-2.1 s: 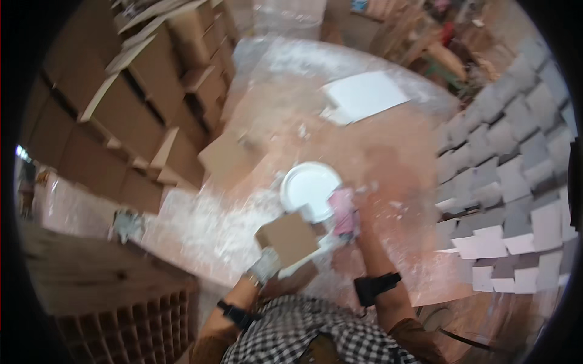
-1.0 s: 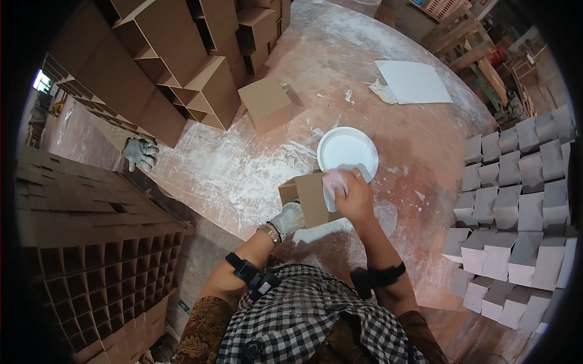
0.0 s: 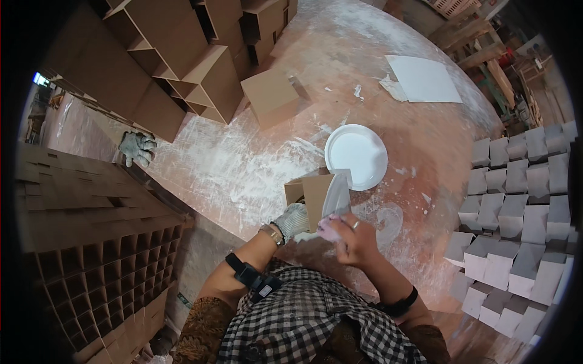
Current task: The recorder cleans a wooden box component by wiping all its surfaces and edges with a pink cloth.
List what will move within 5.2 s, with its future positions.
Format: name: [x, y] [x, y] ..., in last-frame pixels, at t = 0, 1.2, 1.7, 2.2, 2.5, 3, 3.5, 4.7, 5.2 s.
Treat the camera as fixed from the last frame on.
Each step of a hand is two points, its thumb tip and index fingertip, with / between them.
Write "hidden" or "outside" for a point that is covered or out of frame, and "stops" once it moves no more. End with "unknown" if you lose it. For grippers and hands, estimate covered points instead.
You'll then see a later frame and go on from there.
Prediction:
pink cloth: [332, 227] [322, 230] [317, 231] [316, 227] [311, 201] [337, 201] [347, 206] [340, 175] [306, 201]
left hand: [315, 224]/[317, 214] [322, 220]/[328, 207] [320, 220]/[325, 210] [323, 216]/[328, 208] [324, 216]/[328, 208] [315, 223]/[318, 211] [315, 219]/[318, 209] [316, 214]/[321, 205] [310, 207]/[315, 202]
right hand: [341, 228]/[330, 216] [330, 225]/[320, 213] [325, 230]/[312, 219] [324, 225]/[311, 213] [321, 210]/[311, 196] [346, 209]/[343, 193] [355, 212]/[354, 195] [347, 190]/[340, 176] [323, 209]/[309, 201]

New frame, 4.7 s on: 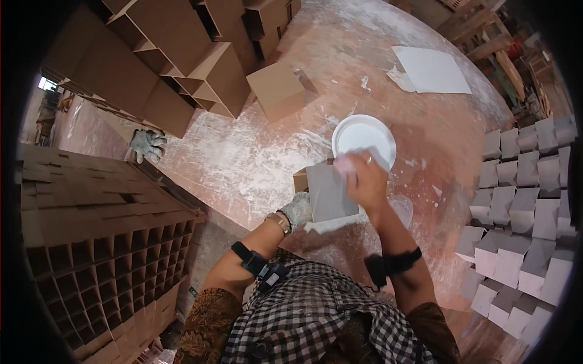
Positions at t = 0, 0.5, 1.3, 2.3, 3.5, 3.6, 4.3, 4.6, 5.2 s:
pink cloth: [344, 167] [311, 193] [365, 233] [358, 168] [376, 167] [367, 178] [358, 191] [352, 210] [333, 183]
left hand: [324, 208]/[329, 198] [319, 201]/[324, 196] [319, 205]/[326, 195] [332, 208]/[334, 189] [331, 210]/[330, 192] [330, 210]/[330, 193] [333, 206]/[333, 192] [331, 207]/[332, 192] [332, 202]/[334, 186]
right hand: [352, 181]/[345, 168] [328, 201]/[314, 193] [367, 238]/[361, 227] [361, 176]/[362, 163] [375, 170]/[376, 161] [370, 185]/[369, 171] [362, 198]/[356, 186] [359, 205]/[350, 195] [348, 196]/[335, 184]

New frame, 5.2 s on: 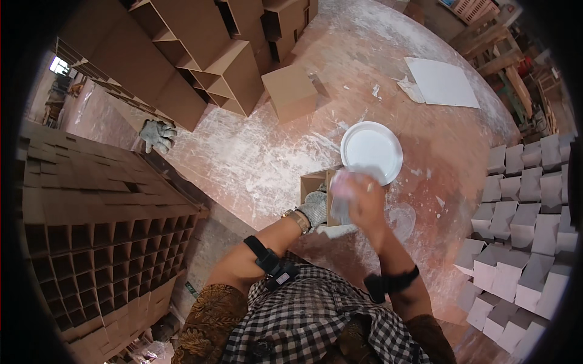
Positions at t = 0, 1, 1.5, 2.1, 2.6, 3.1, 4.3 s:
small open wooden box: [332, 196] [336, 195] [335, 197] [331, 197] [329, 196] [331, 196] [321, 201]
pink cloth: [342, 185] [335, 234] [335, 244] [355, 224] [352, 221] [344, 225] [376, 216]
right hand: [355, 199]/[343, 186] [347, 233]/[332, 225] [345, 245]/[335, 238] [366, 229]/[354, 219] [362, 224]/[351, 214] [355, 226]/[344, 215] [386, 208]/[381, 203]

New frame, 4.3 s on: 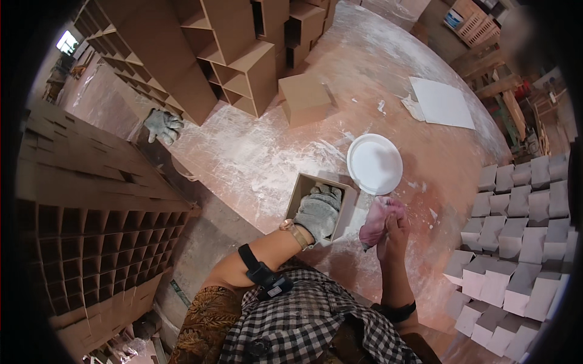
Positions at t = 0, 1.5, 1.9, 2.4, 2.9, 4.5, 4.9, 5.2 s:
small open wooden box: [322, 206] [317, 207] [316, 207] [313, 206] [317, 218] [302, 215] [314, 202] [322, 203]
pink cloth: [378, 221] [350, 207] [323, 253] [325, 248] [377, 224] [386, 251] [364, 241] [372, 236]
left hand: [335, 211]/[334, 195] [326, 218]/[328, 201] [321, 223]/[327, 200] [319, 222]/[327, 198] [319, 231]/[325, 216] [304, 230]/[312, 213] [307, 214]/[309, 203] [325, 215]/[326, 199]
right hand: [387, 214]/[382, 208] [352, 220]/[347, 205] [336, 257]/[325, 243] [332, 257]/[324, 245] [378, 229]/[375, 213] [405, 245]/[397, 233] [383, 230]/[374, 221] [378, 228]/[375, 218]

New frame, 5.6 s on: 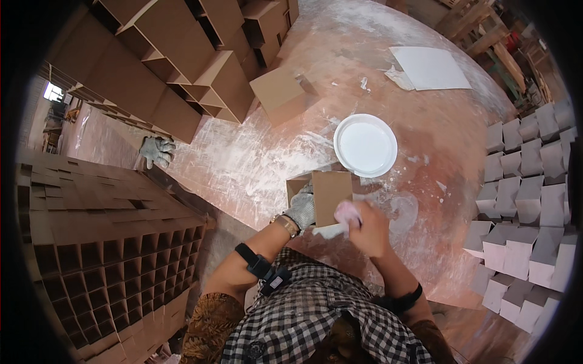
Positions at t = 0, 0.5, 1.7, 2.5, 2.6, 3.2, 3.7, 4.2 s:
pink cloth: [347, 214] [354, 197] [335, 196] [333, 203] [336, 166] [342, 225] [353, 223] [351, 226]
right hand: [352, 215]/[351, 200] [357, 201]/[357, 187] [343, 197]/[340, 182] [340, 199]/[336, 185] [340, 183]/[335, 167] [350, 221]/[342, 205] [359, 224]/[357, 210] [358, 225]/[353, 215]

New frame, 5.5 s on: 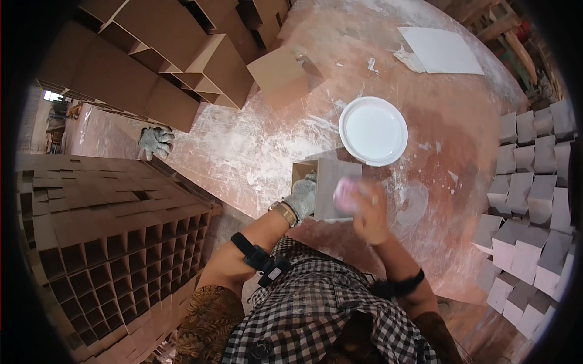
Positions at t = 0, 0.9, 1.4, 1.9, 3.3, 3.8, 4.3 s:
pink cloth: [346, 194] [340, 151] [321, 177] [399, 197] [379, 205] [351, 208] [358, 216]
left hand: [331, 198]/[331, 182] [342, 189]/[341, 180] [340, 193]/[341, 181] [343, 205]/[343, 180] [334, 204]/[329, 181] [334, 197]/[333, 182] [333, 197]/[331, 182]
right hand: [358, 203]/[349, 193] [348, 168]/[340, 152] [335, 191]/[322, 180] [402, 190]/[401, 179] [378, 199]/[375, 183] [359, 213]/[349, 200] [364, 220]/[356, 204]

